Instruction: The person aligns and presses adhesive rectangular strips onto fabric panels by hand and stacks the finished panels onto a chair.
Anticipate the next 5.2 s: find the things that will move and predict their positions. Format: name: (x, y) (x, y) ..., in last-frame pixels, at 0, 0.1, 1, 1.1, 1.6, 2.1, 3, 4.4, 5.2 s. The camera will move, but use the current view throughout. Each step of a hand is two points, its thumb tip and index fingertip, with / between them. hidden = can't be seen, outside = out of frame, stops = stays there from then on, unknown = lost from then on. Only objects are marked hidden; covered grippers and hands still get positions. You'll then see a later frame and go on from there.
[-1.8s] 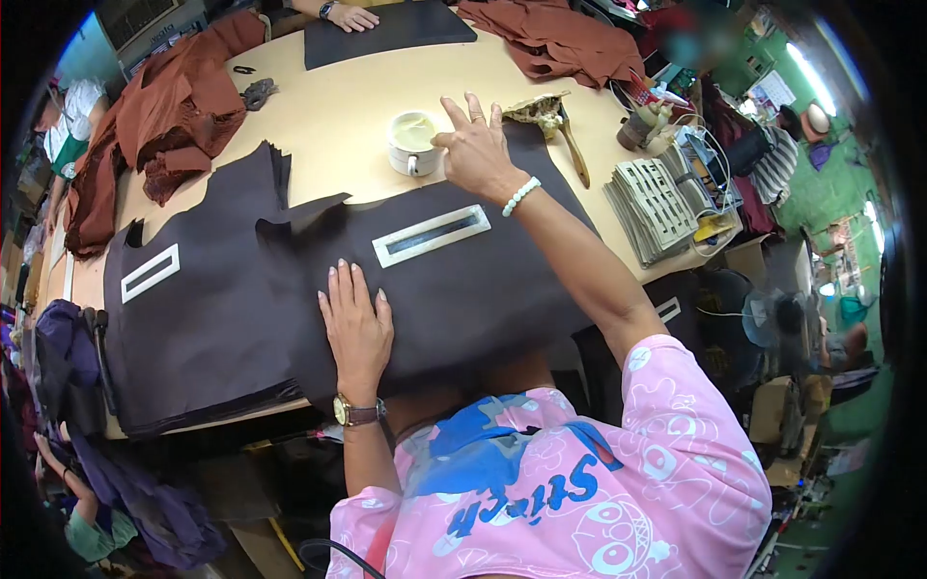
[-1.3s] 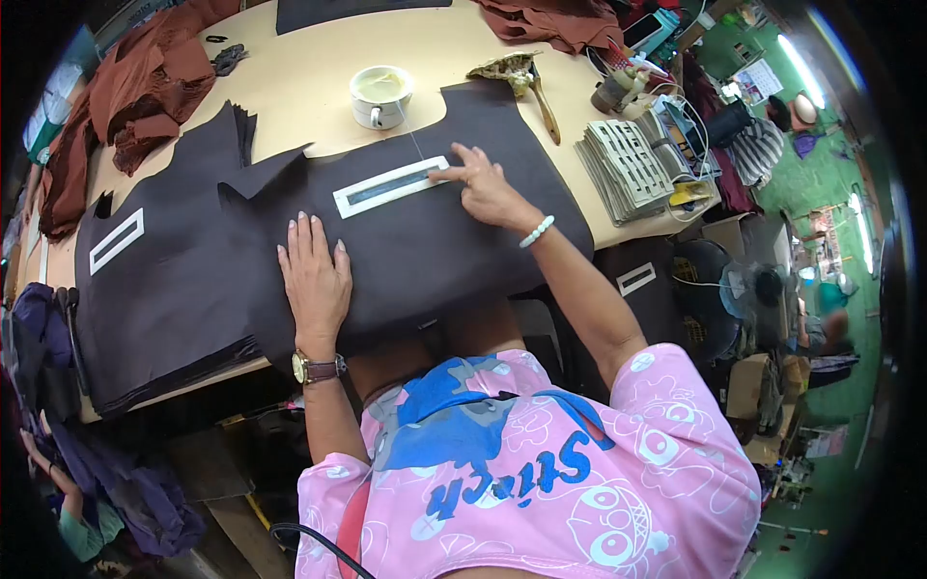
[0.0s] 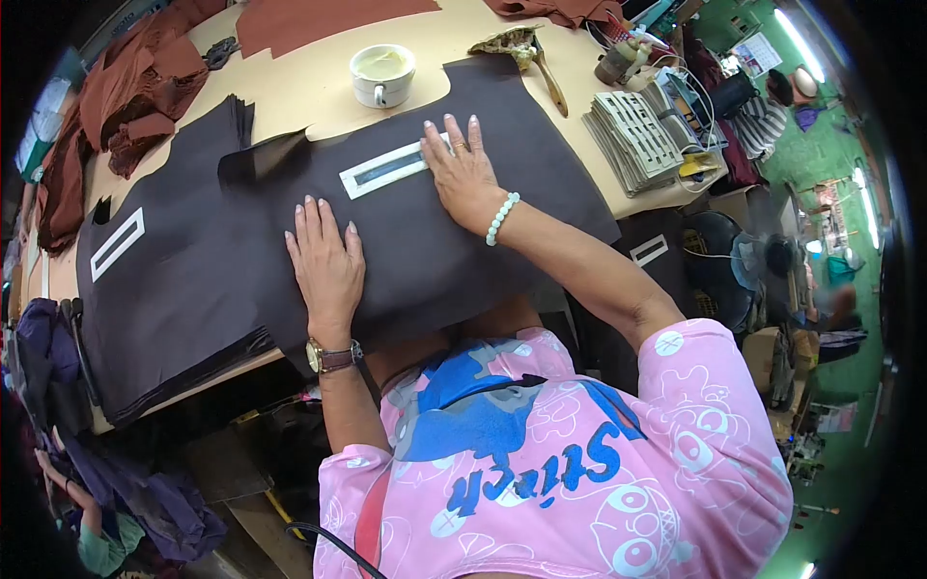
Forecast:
dark fabric panel with white rectangular strip: (424, 224) (421, 227) (409, 213) (412, 210) (428, 208) (443, 207) (514, 212) (678, 316) (677, 291)
left hand: (348, 228)/(321, 203) (348, 227)/(321, 201) (328, 228)/(291, 194) (327, 229)/(292, 194) (317, 225)/(287, 186) (275, 202)/(250, 169) (314, 240)/(304, 172) (631, 334)/(637, 293) (587, 298)/(595, 256)
right hand: (439, 177)/(426, 139) (421, 182)/(407, 145) (381, 191)/(345, 168) (381, 194)/(344, 173) (424, 176)/(369, 177) (518, 112)/(532, 79) (599, 153)/(612, 119) (698, 259)/(711, 245) (690, 236)/(720, 229)

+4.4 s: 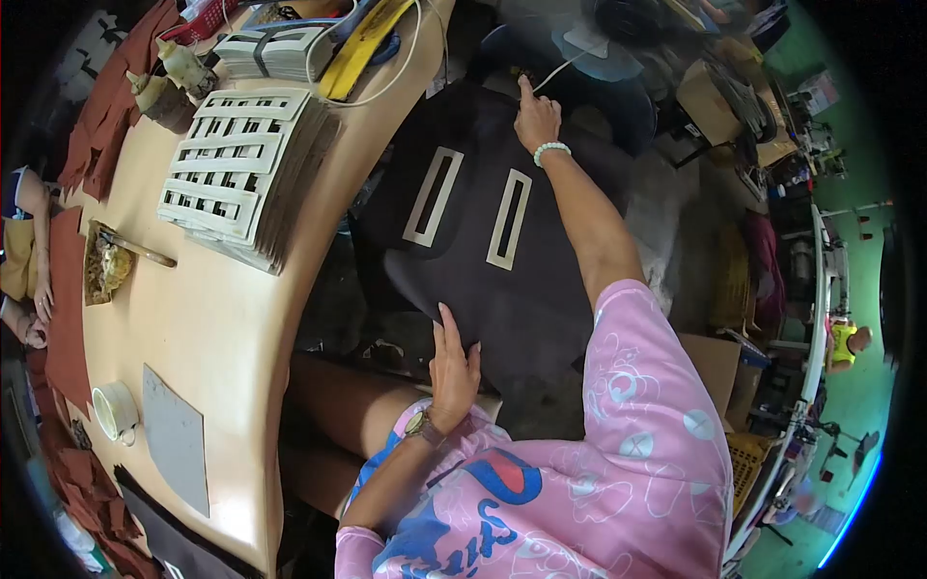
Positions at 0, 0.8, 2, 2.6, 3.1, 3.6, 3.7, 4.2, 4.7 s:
dark fabric panel with white rectangular strip: (533, 249) (485, 270) stops
dark fabric panel with white rectangular strip: (181, 550) (181, 550) outside (216, 569) (219, 481) (215, 471) (221, 467) stops
left hand: (476, 346)/(438, 301) (355, 420)/(307, 397) outside/(194, 575) (210, 544)/(196, 537) (206, 517)/(184, 513) (214, 503)/(192, 501) (218, 504)/(196, 503) unknown
right hand: (524, 110)/(523, 77) (440, 146)/(468, 93) (165, 562)/(146, 507) (152, 506)/(119, 477) (160, 362)/(122, 324) (117, 386)/(74, 366) (122, 434)/(90, 396) (106, 432)/(84, 419) (149, 422)/(129, 427)

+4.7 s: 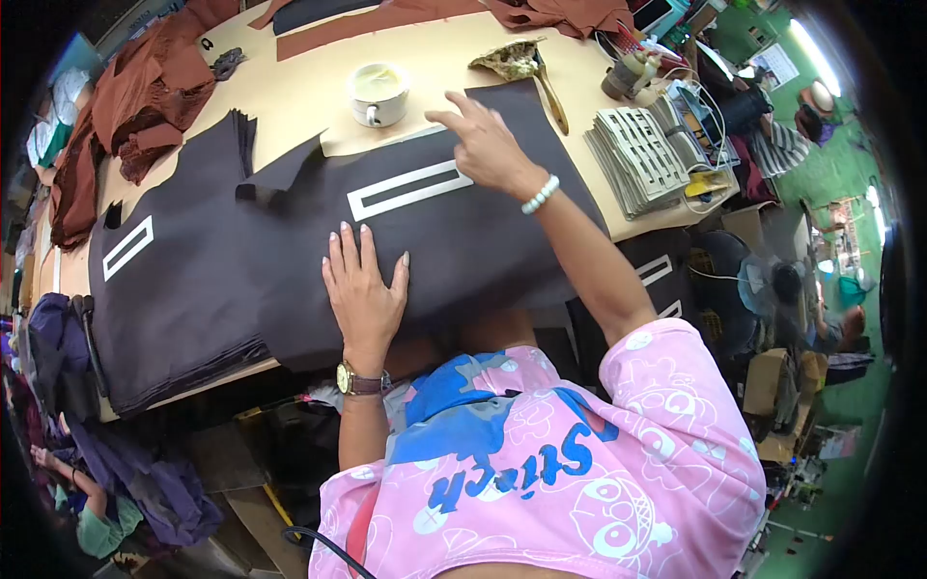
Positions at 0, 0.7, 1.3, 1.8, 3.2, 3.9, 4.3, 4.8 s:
dark fabric panel with white rectangular strip: (432, 243) (427, 246) (424, 243) (424, 246) (449, 220) (654, 343) (685, 401) (676, 381)
left hand: (400, 257)/(364, 227) (400, 259)/(362, 229) (400, 259)/(363, 229) (380, 261)/(337, 222) (273, 225)/(258, 187) (604, 286)/(624, 265) (637, 392)/(660, 372) (608, 426)/(632, 388)
right hand: (464, 146)/(430, 120) (463, 201)/(465, 170) (469, 194)/(453, 157) (410, 215)/(399, 174) (534, 128)/(567, 102) (708, 376)/(736, 364) (742, 383)/(759, 369) (715, 323)/(726, 308)

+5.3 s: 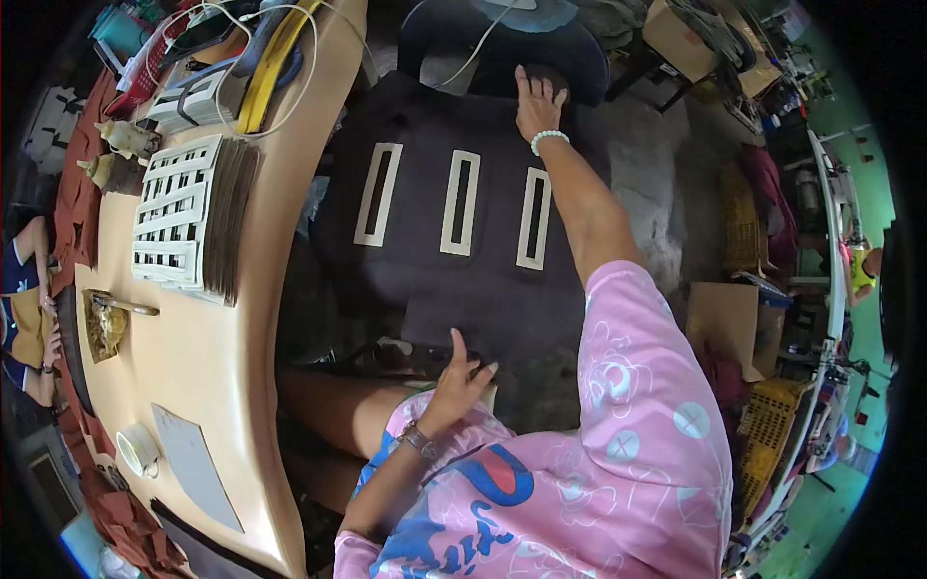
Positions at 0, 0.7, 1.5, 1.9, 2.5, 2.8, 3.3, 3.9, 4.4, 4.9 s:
dark fabric panel with white rectangular strip: (543, 246) (472, 300) stops
dark fabric panel with white rectangular strip: (203, 553) (203, 553) outside (239, 565) (237, 479) (223, 490) (226, 490) (227, 483) stops
left hand: (491, 369)/(450, 327) (241, 493)/(190, 472) (231, 570)/(220, 563) (235, 521)/(219, 515) (231, 518)/(209, 518) stops
right hand: (525, 98)/(522, 70) (176, 321)/(140, 285) (206, 560)/(168, 540) (176, 491)/(141, 471) (161, 356)/(120, 344) (122, 415)/(90, 415) (140, 482)/(120, 454) (180, 438)/(167, 446) (190, 440)/(167, 430) (187, 434)/(162, 428)

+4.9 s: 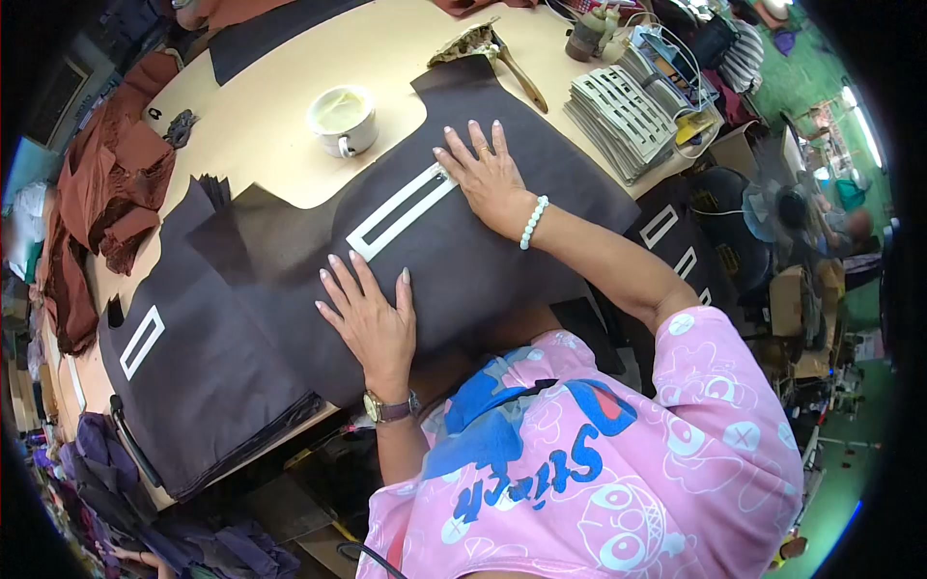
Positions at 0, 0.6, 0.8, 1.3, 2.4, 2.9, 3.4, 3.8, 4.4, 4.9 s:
dark fabric panel with white rectangular strip: (435, 256) (429, 261) (433, 266) (436, 270) (581, 256) (685, 316) (690, 265) (680, 245) stops
left hand: (401, 276)/(351, 255) (342, 287)/(285, 272) (338, 293)/(282, 276) (298, 302)/(242, 294) (300, 286)/(272, 251) (644, 303)/(657, 277) (620, 290)/(628, 255) (602, 264)/(600, 231) (589, 282)/(570, 250) (373, 271)/(348, 237)
right hand: (463, 180)/(441, 146) (434, 219)/(404, 186) (406, 243)/(375, 210) (408, 265)/(364, 260) (628, 164)/(644, 128) (752, 291)/(762, 265) (724, 206)/(738, 187) (702, 186)/(716, 168) (704, 180)/(731, 180) (575, 162)/(604, 123)

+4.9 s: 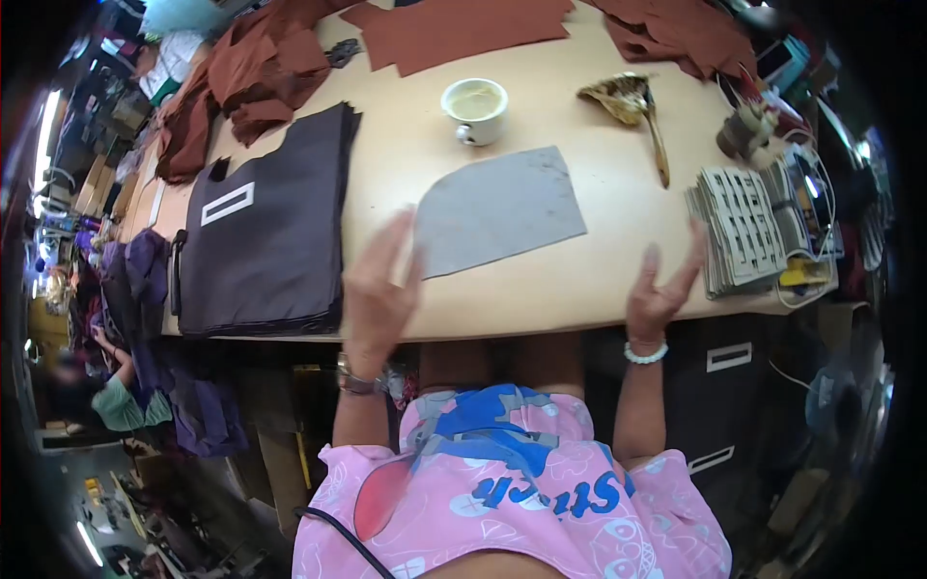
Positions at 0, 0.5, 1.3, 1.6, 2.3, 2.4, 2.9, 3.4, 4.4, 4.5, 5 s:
dark fabric panel with white rectangular strip: (264, 239) (254, 245) (269, 264) (308, 272) (490, 284) (495, 279) (490, 274) (490, 276) (493, 281) (493, 282) (486, 289)
left hand: (419, 248)/(411, 211) (309, 253)/(306, 233) (346, 275)/(348, 249) (414, 299)/(412, 268) (447, 282)/(429, 241) stops
right hand: (654, 246)/(698, 220) (432, 257)/(438, 205) (405, 210)/(439, 142) (427, 188)/(426, 129) (619, 191)/(642, 141) (628, 186)/(660, 133) (443, 133)/(477, 100) (514, 140)/(483, 115) (549, 243)/(558, 207) (550, 246)/(556, 209) unknown

